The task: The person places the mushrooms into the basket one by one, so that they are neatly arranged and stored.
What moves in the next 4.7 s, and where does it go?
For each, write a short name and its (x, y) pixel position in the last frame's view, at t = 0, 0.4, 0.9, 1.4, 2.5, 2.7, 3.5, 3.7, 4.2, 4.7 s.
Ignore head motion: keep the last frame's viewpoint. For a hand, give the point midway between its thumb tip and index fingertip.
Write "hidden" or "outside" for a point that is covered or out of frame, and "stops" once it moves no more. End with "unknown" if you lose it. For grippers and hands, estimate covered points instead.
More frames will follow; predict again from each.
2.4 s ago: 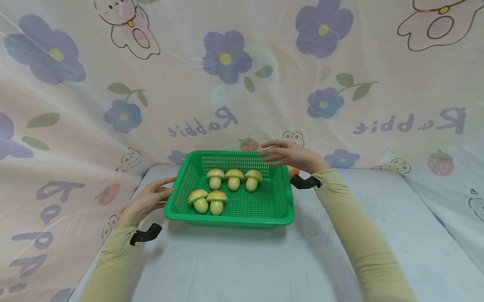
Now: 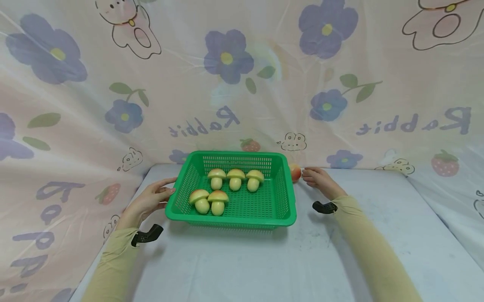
yellow toy mushroom with orange cap: (296, 173) (296, 172) (295, 172) (295, 173) (300, 179) (303, 181) (310, 187) (310, 188) (312, 191) (315, 190)
right hand: (308, 170) (302, 170) (299, 170) (300, 170) (305, 177) (309, 180) (317, 185) (318, 185) (319, 187) (323, 185)

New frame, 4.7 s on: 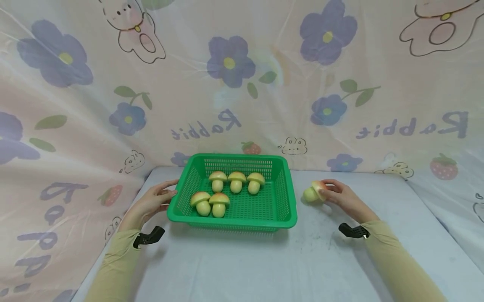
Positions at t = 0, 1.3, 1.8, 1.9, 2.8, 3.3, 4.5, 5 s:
yellow toy mushroom with orange cap: (315, 192) (307, 176) (287, 175) (282, 176) (254, 182) (249, 190) (242, 205) (241, 207)
right hand: (324, 187) (315, 171) (293, 170) (288, 171) (257, 176) (249, 183) (242, 200) (240, 203)

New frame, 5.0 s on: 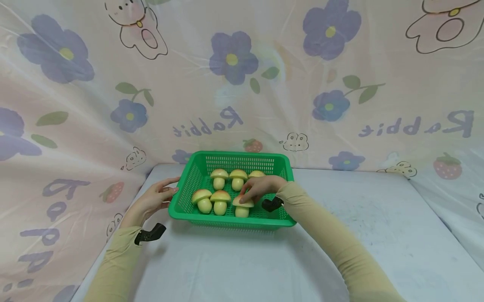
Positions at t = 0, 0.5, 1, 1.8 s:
right hand: (241, 202) (240, 202) (241, 200) (253, 187)

